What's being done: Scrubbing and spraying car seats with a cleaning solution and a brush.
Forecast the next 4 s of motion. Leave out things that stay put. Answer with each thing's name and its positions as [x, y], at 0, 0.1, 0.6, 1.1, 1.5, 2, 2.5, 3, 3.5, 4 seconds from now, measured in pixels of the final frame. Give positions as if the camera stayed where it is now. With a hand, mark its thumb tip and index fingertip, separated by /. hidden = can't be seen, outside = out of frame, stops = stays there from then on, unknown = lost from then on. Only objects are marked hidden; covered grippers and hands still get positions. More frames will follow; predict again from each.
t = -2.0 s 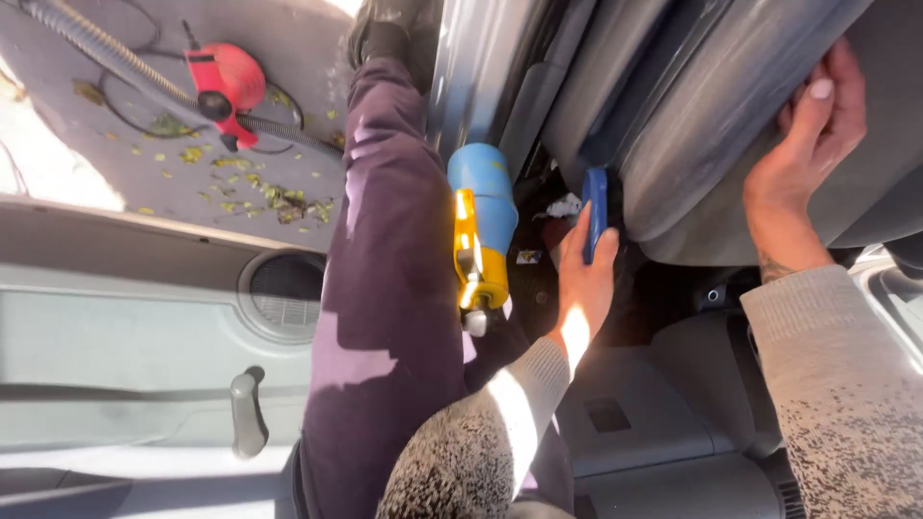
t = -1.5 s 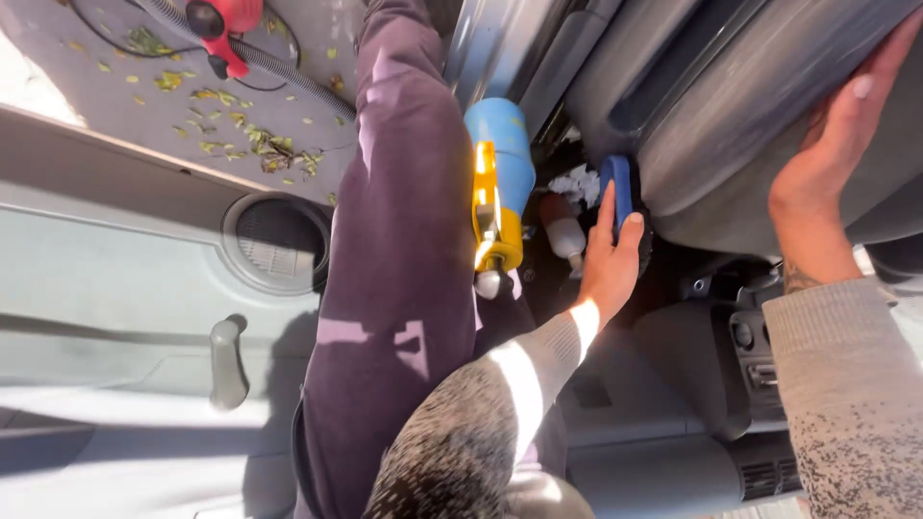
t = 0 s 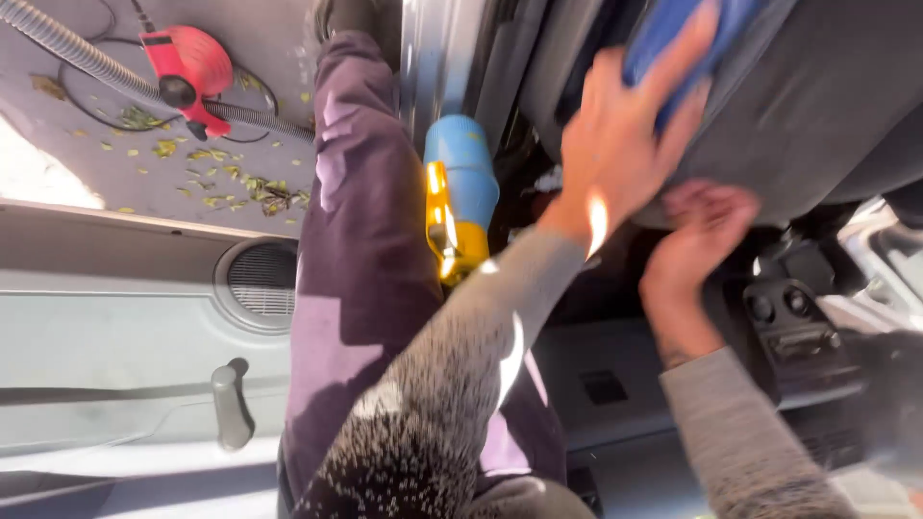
blue scrub brush: [689, 50] [647, 111] [641, 143] [625, 134] [673, 14] outside [697, 70] outside outside [659, 89]
blue and yellow pump sprayer: [460, 205] [460, 205] [460, 205] [460, 205] [481, 218] [556, 222] [600, 309] [677, 272] [738, 191] [681, 290]
left hand: [682, 127]/[672, 66] [662, 167]/[651, 112] [672, 197]/[655, 151] [648, 139]/[621, 92] [703, 15]/outside [759, 47]/outside [673, 144]/[710, 50] outside outside [655, 113]/[697, 40]
right hand: [691, 198]/[699, 190] [553, 281]/[564, 237] [451, 281]/[497, 244] [457, 288]/[425, 291] [470, 260]/[457, 269] [497, 259]/[539, 274] [587, 393]/[552, 354] [668, 340]/[616, 297] [743, 272]/[666, 227] [666, 366]/[615, 321]

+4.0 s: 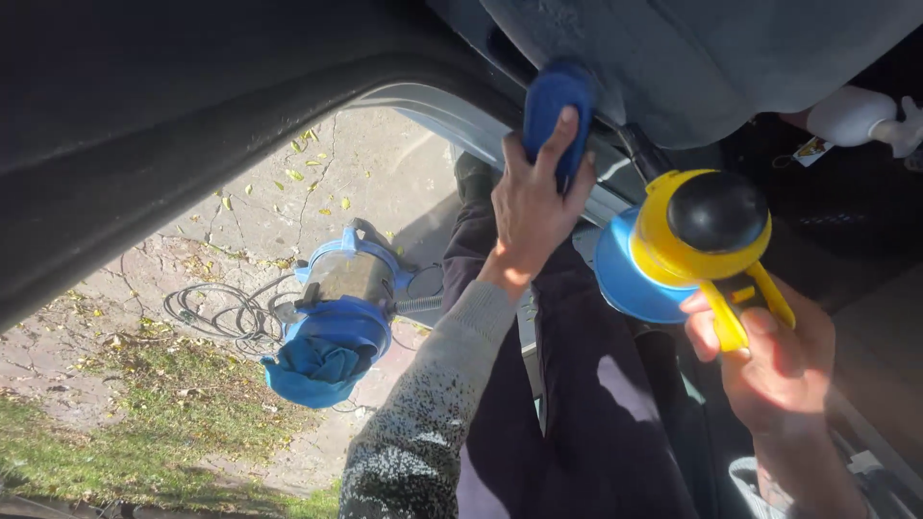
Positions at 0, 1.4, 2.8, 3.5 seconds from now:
blue scrub brush: [557, 123] [686, 189] hidden hidden
blue and yellow pump sprayer: [684, 242] [830, 290] [738, 275] [717, 283]
left hand: [576, 129]/[542, 81] [654, 230]/[719, 185] [729, 160]/[722, 157] [719, 166]/[728, 156]
right hand: [758, 307]/[710, 281] [860, 357]/[798, 329] [775, 322]/[741, 302] [744, 339]/[725, 324]

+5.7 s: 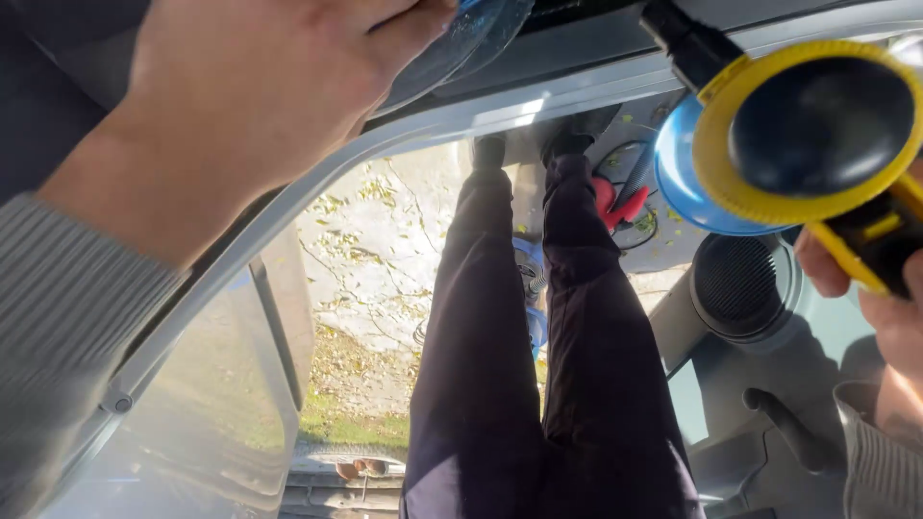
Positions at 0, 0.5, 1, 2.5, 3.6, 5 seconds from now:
blue scrub brush: hidden [215, 92] [217, 124] [408, 57] outside [249, 31]
blue and yellow pump sprayer: hidden [724, 102] [488, 102] outside outside outside

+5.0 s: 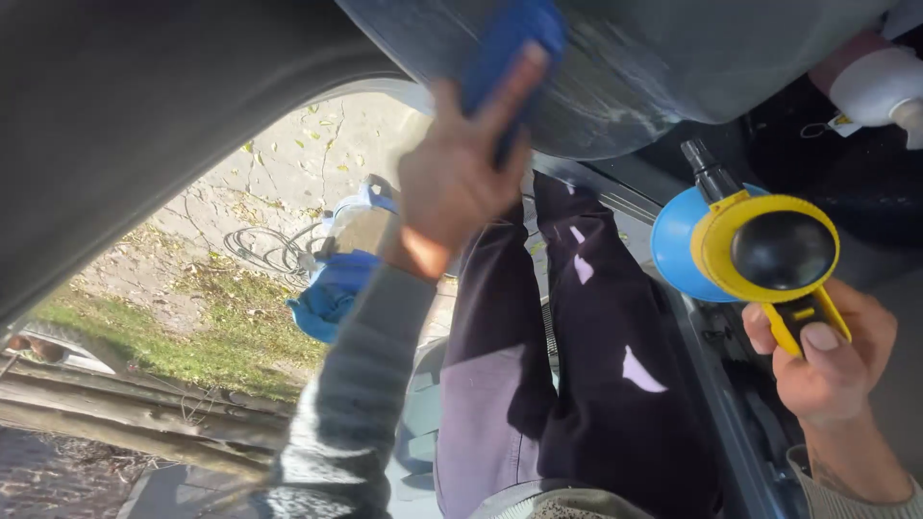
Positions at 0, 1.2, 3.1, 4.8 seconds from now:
blue scrub brush: [511, 79] [389, 36] [522, 101] outside
blue and yellow pump sprayer: [738, 248] [673, 237] [425, 259] [204, 157]
left hand: [514, 132]/[515, 56] [428, 98]/[395, 10] [455, 351]/[443, 310] [181, 224]/[292, 234]
right hand: [818, 332]/[781, 293] [744, 320]/[715, 283] [550, 354]/[519, 330] outside

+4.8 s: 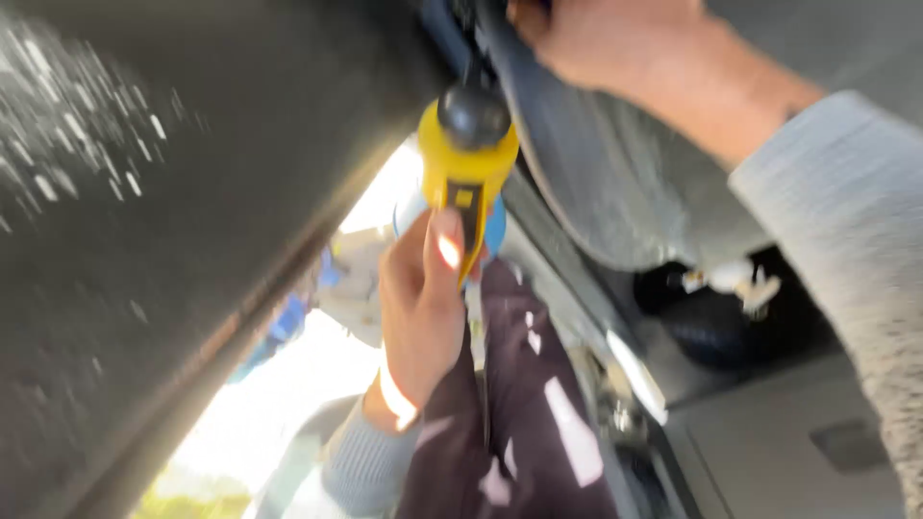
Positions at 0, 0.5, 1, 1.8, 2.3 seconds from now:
blue scrub brush: [534, 7] [617, 110] [651, 115] hidden hidden
blue and yellow pump sprayer: [461, 166] [475, 189] [535, 165] [545, 127] [502, 145]
left hand: [441, 223]/[481, 257] [468, 234]/[497, 251] [537, 221]/[535, 249] [542, 193]/[544, 214] [499, 200]/[498, 227]
right hand: [515, 20]/[520, 6] [590, 128]/[591, 75] [624, 126]/[626, 81] unknown

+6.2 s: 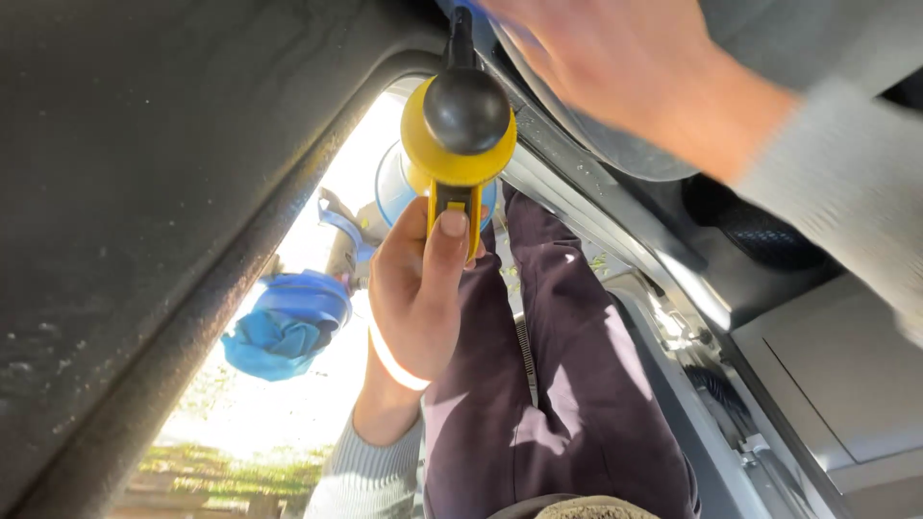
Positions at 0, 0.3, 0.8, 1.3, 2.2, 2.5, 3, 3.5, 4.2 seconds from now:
blue scrub brush: [476, 6] [497, 18] [525, 33] [564, 61] [611, 15] outside outside [792, 151] [889, 417]
blue and yellow pump sprayer: [450, 147] [429, 172] [445, 169] [455, 167] [554, 177] [589, 215] [631, 218] [694, 211] [665, 263]
left hand: [448, 224]/[473, 241] [431, 232]/[462, 241] [449, 244]/[468, 260] [460, 245]/[480, 250] [572, 259]/[563, 248] [606, 278]/[588, 271] [646, 274]/[633, 275] [727, 306]/[694, 283] outside/[879, 383]
right hand: [541, 56]/[505, 27] [503, 50]/[474, 21] [556, 91]/[523, 50] [602, 143]/[571, 98] unknown

